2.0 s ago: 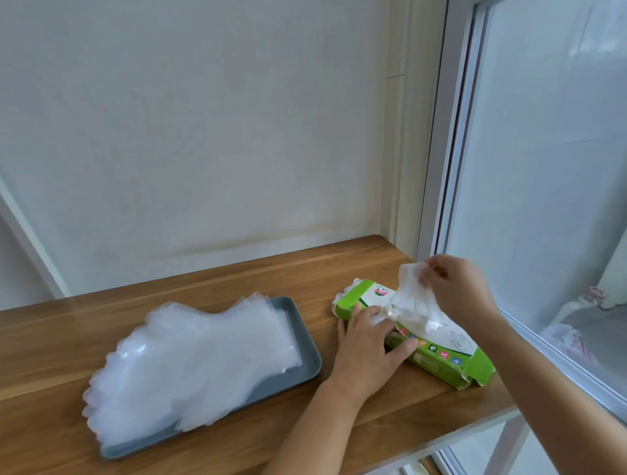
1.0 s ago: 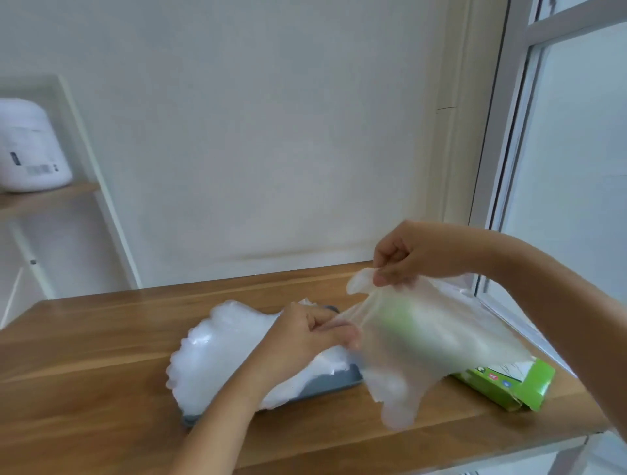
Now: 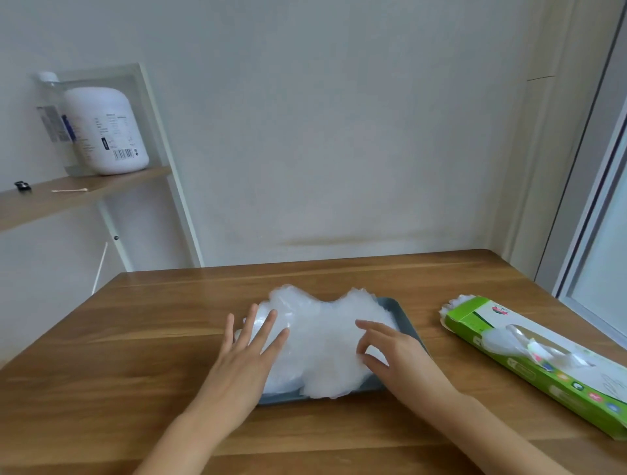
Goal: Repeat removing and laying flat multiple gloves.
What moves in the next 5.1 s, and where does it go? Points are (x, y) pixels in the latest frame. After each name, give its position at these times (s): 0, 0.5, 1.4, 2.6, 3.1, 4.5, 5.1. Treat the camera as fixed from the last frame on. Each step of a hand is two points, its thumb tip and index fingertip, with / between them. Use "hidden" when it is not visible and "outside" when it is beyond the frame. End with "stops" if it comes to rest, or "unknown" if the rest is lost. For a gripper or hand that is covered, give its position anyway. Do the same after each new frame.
clear plastic glove: hidden hidden hidden hidden (523, 338) (609, 300) outside
left hand: (223, 383)/(271, 338) (270, 314)/(275, 275) (288, 326)/(253, 311) (337, 301)/(325, 281) (495, 324)/(498, 300) (540, 355)/(525, 340) (557, 342)/(551, 342)
right hand: (356, 347)/(352, 347) (347, 322)/(347, 322) (350, 345)/(357, 320) (413, 320)/(404, 310) (519, 342)/(515, 345) outside/(612, 262) (519, 280)/(517, 299)

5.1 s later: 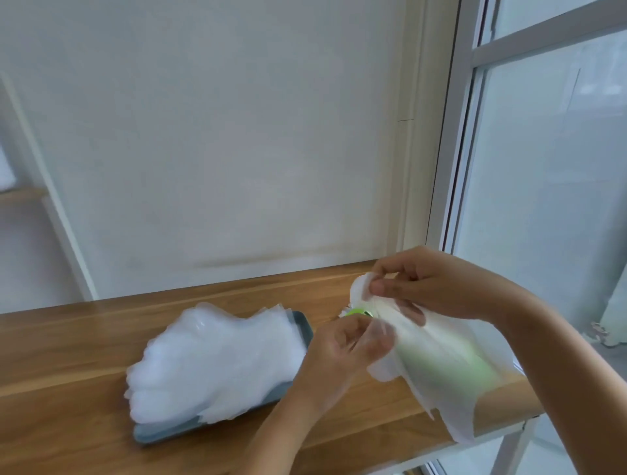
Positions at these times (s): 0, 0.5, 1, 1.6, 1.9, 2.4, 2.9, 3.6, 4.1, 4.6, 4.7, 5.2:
clear plastic glove: (426, 353) (269, 299) (228, 314) (219, 360) (223, 360) (219, 356) (222, 360) stops
clear plastic glove: hidden hidden hidden hidden hidden hidden hidden hidden (387, 323) (404, 309) (407, 306) (421, 302)
left hand: (396, 332)/(397, 332) (227, 276)/(209, 307) (182, 361)/(193, 343) (131, 359)/(164, 320) (201, 319)/(216, 296) (250, 382)/(226, 340) (253, 393)/(206, 342) (364, 322)/(364, 300) (382, 320)/(375, 307) (406, 331)/(394, 305) (413, 336)/(403, 316) (403, 340)/(405, 332)
right hand: (365, 284)/(366, 301) (279, 253)/(276, 253) (261, 344)/(262, 337) (247, 390)/(246, 392) (248, 390)/(241, 393) (233, 350)/(214, 340) (243, 365)/(255, 325) (381, 338)/(385, 324) (386, 323)/(390, 323) (415, 295)/(408, 300) (415, 283)/(410, 294) (436, 266)/(429, 281)

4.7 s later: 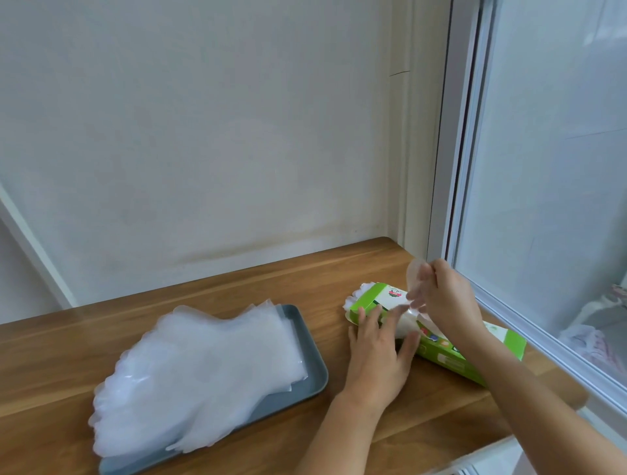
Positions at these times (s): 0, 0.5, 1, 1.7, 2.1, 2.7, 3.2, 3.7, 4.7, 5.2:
clear plastic glove: (413, 292) (429, 289) (457, 347) (234, 297) (179, 298) (192, 371) (205, 368) (205, 368) (198, 375) (198, 375)
left hand: (422, 328)/(409, 303) (411, 331)/(413, 320) (353, 309)/(337, 263) (160, 292)/(174, 299) (120, 358)/(153, 329) (102, 368)/(130, 327) (217, 349)/(217, 326) (234, 394)/(218, 338) (298, 313)/(294, 293) (442, 332)/(420, 298)
right hand: (422, 265)/(417, 277) (446, 245)/(438, 264) (379, 280)/(385, 297) (227, 256)/(232, 256) (217, 303)/(214, 304) (224, 385)/(214, 374) (241, 369)/(218, 373) (197, 368)/(186, 353) (382, 317)/(384, 292) (438, 334)/(437, 312)

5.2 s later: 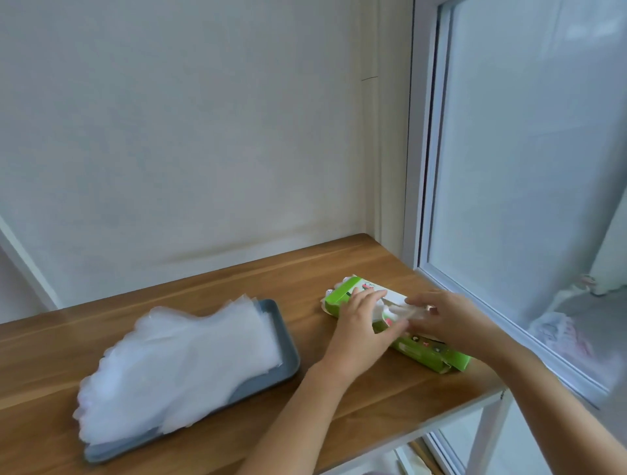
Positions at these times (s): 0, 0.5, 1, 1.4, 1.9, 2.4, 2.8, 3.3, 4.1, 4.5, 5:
clear plastic glove: hidden hidden (368, 305) (364, 297) (392, 296) (397, 272) (415, 299) (312, 331) (166, 304) (172, 363) (177, 362)
left hand: (404, 319)/(387, 289) (359, 318)/(360, 285) (360, 306)/(358, 280) (368, 303)/(370, 294) (393, 324)/(397, 315) (401, 331)/(395, 326) (324, 277)/(332, 261) (265, 325)/(272, 325) (128, 350)/(139, 340) (78, 364)/(114, 325) (222, 371)/(200, 332)
right hand: (402, 321)/(403, 301) (373, 327)/(368, 302) (366, 299)/(368, 298) (366, 318)/(371, 301) (379, 275)/(392, 285) (402, 224)/(398, 244) (347, 237)/(349, 255) (269, 302)/(264, 285) (207, 318)/(199, 317) (218, 369)/(210, 372) (206, 349)/(211, 362)

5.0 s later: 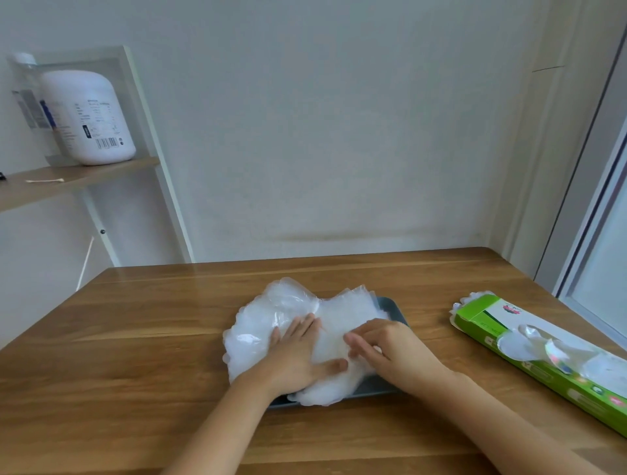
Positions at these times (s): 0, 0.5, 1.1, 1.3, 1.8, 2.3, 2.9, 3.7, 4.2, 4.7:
green and white glove box: (547, 359) (547, 359) (547, 359) (547, 359) (547, 359) (547, 359) (547, 359) (575, 373) (564, 390) (559, 390)
clear plastic glove: hidden hidden hidden hidden hidden (545, 341) (551, 330) (563, 322) (527, 336) (538, 346)
left hand: (345, 358)/(320, 313) (348, 382)/(304, 315) (435, 320)/(427, 293) (488, 320)/(497, 302) (523, 339)/(524, 316) (534, 339)/(530, 337) (554, 356)/(548, 345) (554, 356)/(549, 350) (552, 334)/(538, 335) (546, 337)/(535, 341)
right hand: (343, 334)/(338, 347) (330, 342)/(339, 305) (504, 349)/(502, 310) (513, 352)/(511, 319) (544, 332)/(557, 354) (520, 328)/(540, 331) (542, 323)/(566, 335) (562, 318)/(583, 334) (532, 349)/(556, 357) (542, 350)/(553, 357)

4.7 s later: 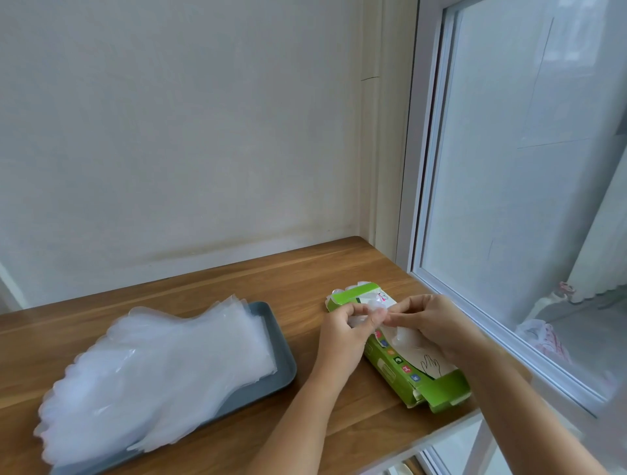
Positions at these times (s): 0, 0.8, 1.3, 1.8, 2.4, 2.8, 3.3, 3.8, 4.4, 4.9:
green and white glove box: (402, 351) (409, 346) (397, 334) stops
clear plastic glove: (377, 318) (409, 294) (414, 286) (271, 362) (141, 267) (176, 361) (168, 367) (152, 372) (165, 366) (164, 369)
left hand: (383, 309)/(378, 314) (419, 346)/(398, 326) (316, 281)/(324, 265) (234, 364)/(266, 339) (84, 289)/(79, 258) (134, 356)/(153, 335) (151, 366)/(171, 359) (138, 344)/(130, 421) (138, 359)/(161, 361) (129, 369)/(96, 412)
right hand: (377, 322)/(387, 325) (410, 245)/(409, 258) (355, 271)/(316, 242) (261, 303)/(205, 277) (200, 262)/(201, 260) (226, 327)/(213, 326) (181, 375)/(184, 359) (181, 378)/(177, 398) (176, 412)/(156, 423) (197, 394)/(196, 349)

